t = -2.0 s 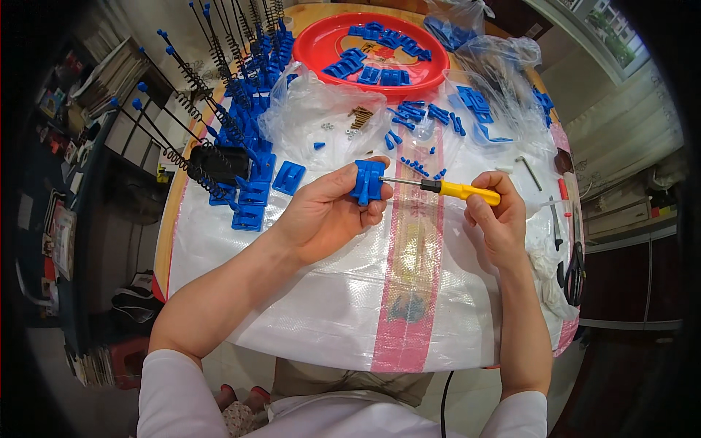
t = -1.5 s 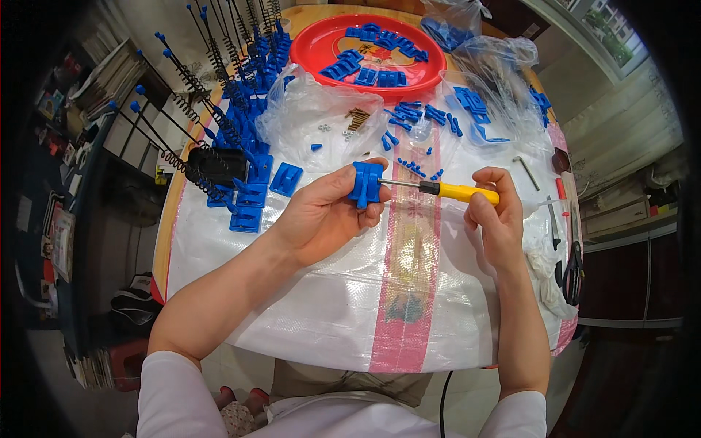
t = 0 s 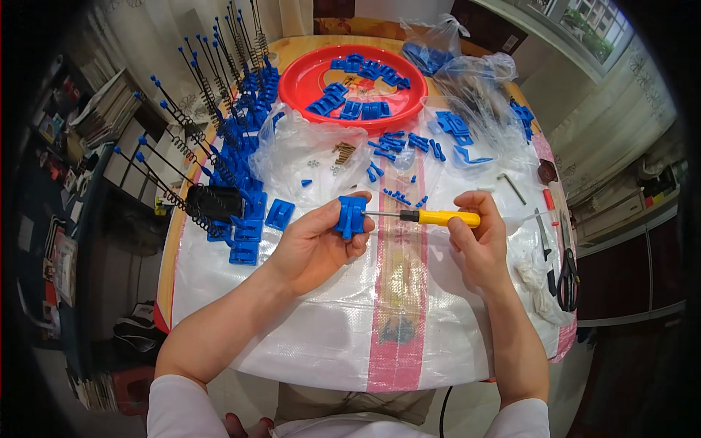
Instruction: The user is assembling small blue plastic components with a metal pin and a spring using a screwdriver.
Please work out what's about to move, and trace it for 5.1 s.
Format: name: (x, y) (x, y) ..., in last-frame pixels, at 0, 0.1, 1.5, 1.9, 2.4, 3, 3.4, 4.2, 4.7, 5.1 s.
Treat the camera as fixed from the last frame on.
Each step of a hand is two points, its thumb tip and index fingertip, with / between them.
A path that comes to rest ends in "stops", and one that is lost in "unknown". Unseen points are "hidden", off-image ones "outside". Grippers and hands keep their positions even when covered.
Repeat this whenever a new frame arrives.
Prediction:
right hand: (450, 219)/(454, 205) (453, 221)/(457, 206) (454, 224)/(457, 206) (448, 222)/(447, 219) (437, 227)/(445, 213) (436, 229)/(443, 216) (436, 230)/(442, 218) (433, 235)/(442, 218) stops

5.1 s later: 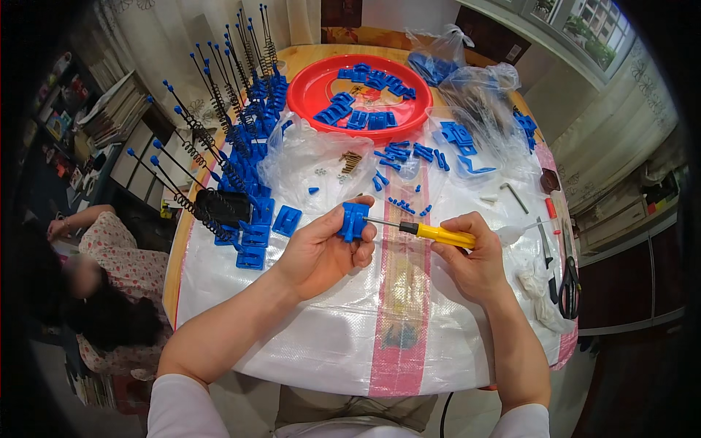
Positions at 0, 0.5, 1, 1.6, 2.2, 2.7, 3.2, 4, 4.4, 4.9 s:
right hand: (435, 244)/(444, 228) (435, 245)/(444, 229) (435, 246)/(444, 232) (435, 246)/(443, 233) (436, 243)/(445, 231) (440, 241)/(445, 229) (451, 233)/(448, 220) (446, 233)/(450, 234) (454, 225)/(453, 226) (449, 229)/(450, 217)

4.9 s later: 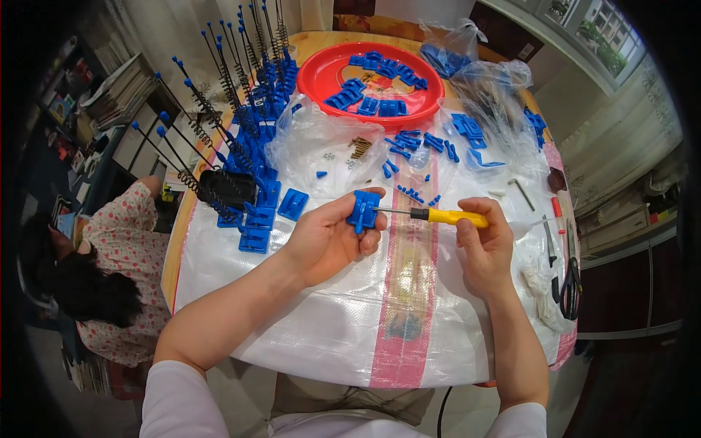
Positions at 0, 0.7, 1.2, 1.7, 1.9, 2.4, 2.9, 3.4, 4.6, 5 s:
yellow-handled screwdriver: (434, 215) (436, 216) (433, 218) (426, 226) (427, 228) (431, 232) (431, 234) (433, 243) stops
left hand: (352, 194)/(382, 192) (353, 194)/(383, 192) (352, 194)/(382, 191) (344, 191)/(378, 191) (348, 192)/(380, 194) (365, 210)/(383, 203) (366, 211)/(382, 203) (367, 208)/(386, 212) (371, 212)/(388, 215) (373, 215)/(390, 217)
right hand: (458, 220)/(460, 208) (460, 222)/(465, 214) (456, 223)/(461, 220) (440, 239)/(445, 227) (439, 241)/(443, 226) (445, 242)/(446, 232) (443, 238)/(437, 242) (430, 253)/(437, 240) (426, 257)/(434, 244) (429, 257)/(433, 249)

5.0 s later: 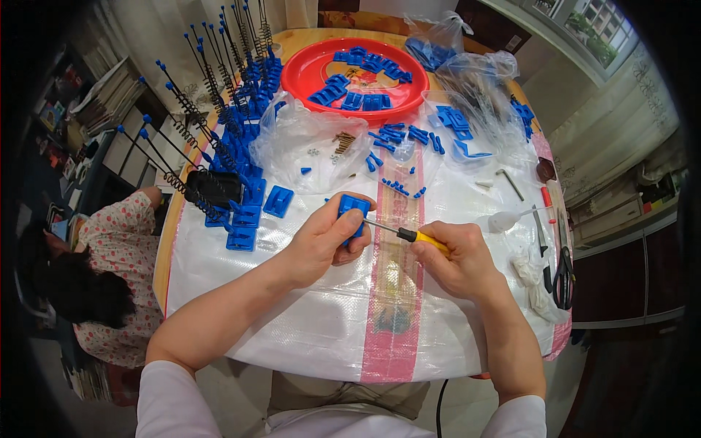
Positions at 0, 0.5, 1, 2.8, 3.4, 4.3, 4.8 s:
blue plastic clip assembly: (353, 215) (342, 202) (364, 221) (381, 242) (379, 245) (370, 229) (359, 218)
yellow-handled screwdriver: (422, 239) (437, 219) (440, 212) (445, 216) (445, 216) (445, 217) (430, 208)
left hand: (357, 208)/(374, 211) (332, 186)/(358, 182) (363, 215)/(381, 196) (381, 235)/(395, 215) (370, 224)/(396, 223) (376, 235)/(385, 207) (360, 209)/(373, 194)
right hand: (415, 249)/(419, 241) (444, 227)/(447, 220) (423, 238)/(429, 198) (387, 269)/(388, 235) (394, 270)/(381, 257) (448, 224)/(453, 212) (435, 216)/(440, 202)

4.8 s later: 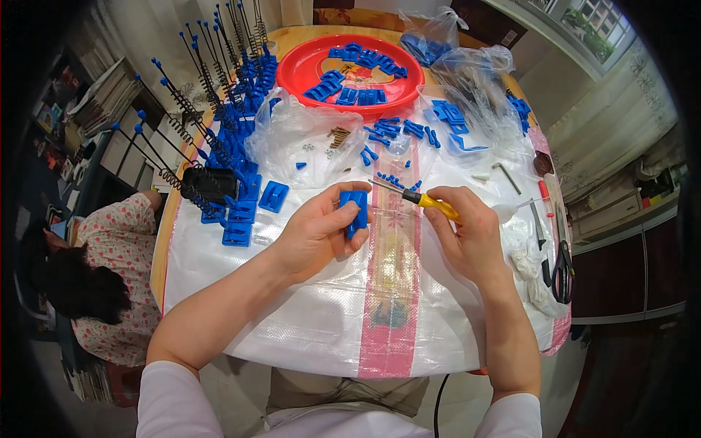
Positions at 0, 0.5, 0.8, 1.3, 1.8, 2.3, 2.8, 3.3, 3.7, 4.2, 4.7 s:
blue plastic clip assembly: (354, 211) (351, 204) (350, 204) (348, 207) (345, 206) (344, 205) (343, 205) (353, 206) (372, 227) (379, 229) (373, 229)
yellow-handled screwdriver: (425, 200) (421, 213) (421, 214) (420, 220) (412, 222) (412, 221) (413, 221) (430, 212) (433, 203) stops
left hand: (354, 202)/(368, 188) (343, 190)/(358, 181) (345, 189)/(358, 182) (350, 202)/(362, 193) (347, 199)/(358, 195) (348, 201)/(357, 195) (349, 202)/(357, 193) (341, 189)/(363, 184) (367, 208)/(390, 205) (377, 223)/(397, 219) (370, 215)/(391, 211)
right hand: (431, 209)/(436, 195) (430, 219)/(434, 210) (427, 222)/(432, 210) (422, 229)/(427, 214) (413, 232)/(418, 214) (411, 231)/(418, 217) (411, 229)/(419, 217) (435, 223)/(439, 205) (385, 261)/(382, 229) (382, 249)/(390, 227) (381, 254)/(379, 225)

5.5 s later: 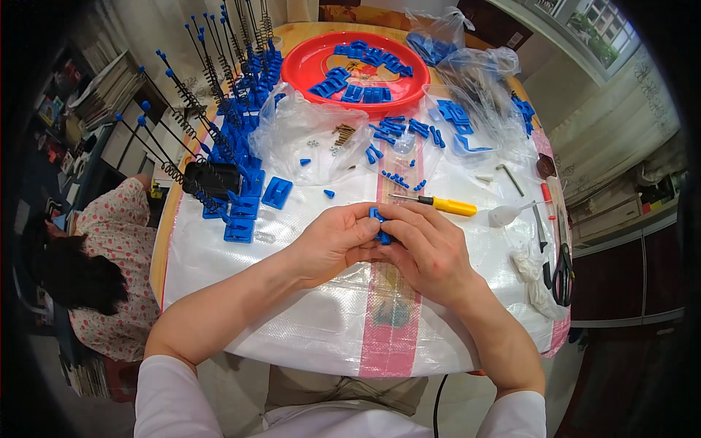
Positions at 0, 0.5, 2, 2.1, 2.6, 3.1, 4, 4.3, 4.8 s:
blue plastic clip assembly: (379, 226) (384, 228) (348, 197) (347, 197) (352, 200) (351, 204) stops
yellow-handled screwdriver: (438, 203) (438, 203) (429, 198) (424, 206) (417, 216) (418, 220) (415, 226) stops
left hand: (378, 215)/(396, 210) (380, 219)/(400, 212) (338, 182)/(357, 176) (337, 182)/(356, 177) (342, 185)/(360, 185) (348, 189)/(364, 186) (352, 193)/(365, 192) (353, 195)/(364, 189) (354, 199)/(363, 195)
right hand: (388, 245)/(390, 223) (388, 252)/(389, 216) (443, 212)/(444, 195) (438, 218)/(440, 200) (433, 226)/(433, 211) (428, 233)/(426, 214) (417, 236)/(416, 215) stops

